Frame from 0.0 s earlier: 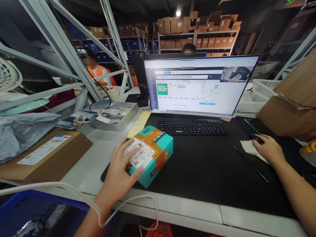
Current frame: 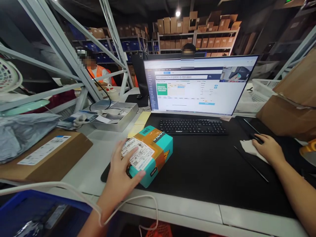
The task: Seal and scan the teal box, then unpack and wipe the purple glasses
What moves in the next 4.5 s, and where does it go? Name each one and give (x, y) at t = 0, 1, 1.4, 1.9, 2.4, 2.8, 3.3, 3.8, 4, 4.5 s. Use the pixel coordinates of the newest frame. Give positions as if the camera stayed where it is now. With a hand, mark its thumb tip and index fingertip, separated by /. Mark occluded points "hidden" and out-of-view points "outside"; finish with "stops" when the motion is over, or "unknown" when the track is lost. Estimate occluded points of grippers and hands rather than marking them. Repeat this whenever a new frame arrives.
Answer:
teal box with brown tape and label: (149, 154) (133, 142) (130, 143) stops
left hand: (141, 166)/(134, 147) (109, 134)/(113, 131) (173, 157)/(177, 154) (176, 130)/(174, 126) (175, 130)/(173, 125) (175, 129)/(172, 125) (177, 129)/(173, 125) (177, 130)/(173, 126) (178, 129)/(173, 126) (179, 131)/(176, 129)
right hand: (253, 139)/(254, 135) (253, 139)/(253, 135) (263, 123)/(265, 119) (178, 128)/(179, 125) (177, 127)/(179, 128) (177, 127)/(178, 126) (257, 135)/(257, 132) (252, 138)/(254, 134) (254, 139)/(255, 135) (254, 139)/(256, 135)

